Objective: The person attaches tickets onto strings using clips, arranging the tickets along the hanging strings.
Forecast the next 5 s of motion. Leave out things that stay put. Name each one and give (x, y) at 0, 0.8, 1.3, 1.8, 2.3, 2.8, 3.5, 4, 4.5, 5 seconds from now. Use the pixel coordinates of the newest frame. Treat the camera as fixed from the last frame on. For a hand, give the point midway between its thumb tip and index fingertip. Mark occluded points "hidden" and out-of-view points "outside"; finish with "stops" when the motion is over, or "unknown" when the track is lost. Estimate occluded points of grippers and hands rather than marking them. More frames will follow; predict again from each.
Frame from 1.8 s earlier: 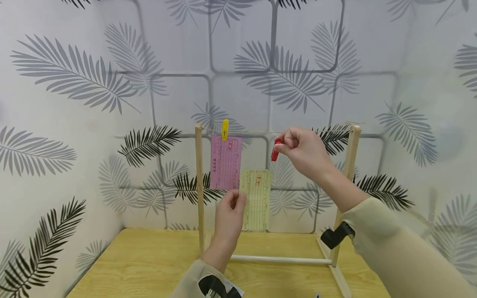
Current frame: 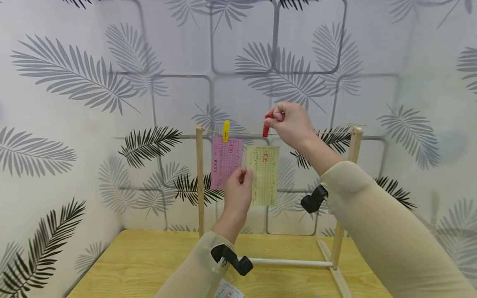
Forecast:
red clip: (267, 126) (265, 132) (265, 134) stops
left hand: (253, 171) (252, 167) (253, 166) (254, 166) (253, 166) (251, 167) (248, 171) (242, 179) (234, 192) (227, 207)
right hand: (272, 124) (270, 129) (270, 131) (270, 132) (267, 131) (265, 133) (269, 136) (267, 141) (268, 172) (274, 204)

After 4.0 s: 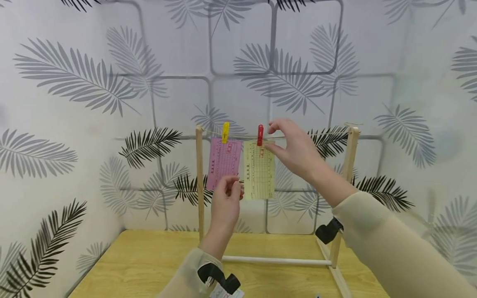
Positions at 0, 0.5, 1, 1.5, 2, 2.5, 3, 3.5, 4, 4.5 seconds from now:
white paper ticket: (227, 289) (227, 289) (227, 289) (227, 289) (227, 289) (227, 289) (227, 289) (227, 293) (234, 290) (239, 288)
left hand: (241, 179) (233, 192) (227, 207) (221, 223) (219, 240) (215, 270) (217, 284) (221, 286) (229, 284) (236, 280)
right hand: (266, 141) (267, 171) (273, 203) (280, 228) (284, 246) (295, 264) (303, 277) (305, 280) (308, 285) (309, 288)

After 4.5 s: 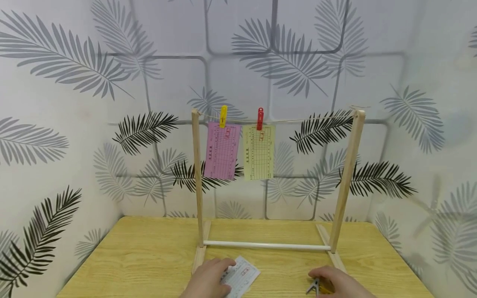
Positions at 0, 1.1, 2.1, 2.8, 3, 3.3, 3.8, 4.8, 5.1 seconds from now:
white paper ticket: (238, 278) (244, 274) (243, 275) (243, 271) (245, 272) (245, 271) (243, 267) (243, 263) (243, 260)
gray clip: (314, 286) (305, 279) (305, 282) (306, 282) (306, 282) (306, 282) (305, 279) (304, 276) (303, 275)
left hand: (235, 267) (240, 262) (239, 263) (239, 258) (240, 257) (240, 253) (240, 251) (238, 246) (238, 244)
right hand: (308, 274) (303, 267) (303, 270) (304, 270) (302, 269) (297, 268) (292, 270) (289, 267) (289, 265)

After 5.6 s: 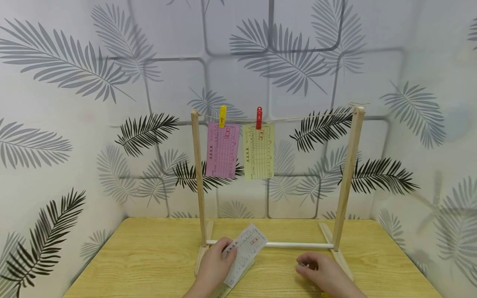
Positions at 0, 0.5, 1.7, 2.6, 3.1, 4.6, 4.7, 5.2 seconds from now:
white paper ticket: (242, 253) (244, 249) (255, 226) (266, 206) (275, 194) (289, 167) (289, 166) (291, 162)
gray clip: (303, 266) (303, 265) (309, 211) (314, 168) (312, 143) (297, 110) (296, 110) (292, 115)
left hand: (239, 240) (239, 238) (249, 216) (259, 200) (268, 190) (281, 165) (281, 164) (283, 159)
right hand: (292, 255) (295, 247) (302, 200) (308, 159) (306, 136) (292, 104) (291, 104) (288, 108)

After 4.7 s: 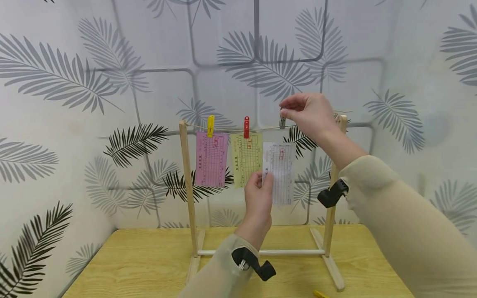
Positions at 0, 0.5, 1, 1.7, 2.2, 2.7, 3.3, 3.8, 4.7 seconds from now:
white paper ticket: (278, 173) (280, 169) (280, 164) (281, 164) stops
gray clip: (282, 118) (280, 123) stops
left hand: (270, 171) (272, 166) (272, 163) (274, 162) (274, 161) (274, 162) (272, 164) (270, 167) (260, 176)
right hand: (278, 113) (275, 117) (275, 120) (275, 122) (275, 122) (275, 123) (275, 123) (276, 122) (282, 129)

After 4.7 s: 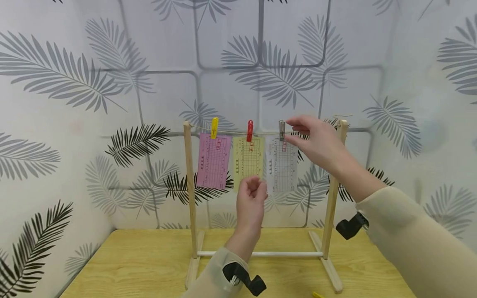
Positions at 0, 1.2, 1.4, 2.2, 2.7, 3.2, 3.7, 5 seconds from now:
left hand: (262, 178) (239, 202) (237, 205) (226, 223) (226, 235) (226, 243) (225, 248) (223, 257)
right hand: (284, 132) (292, 185) (291, 195) (298, 226) (305, 241) (309, 253) (310, 262) (312, 275)

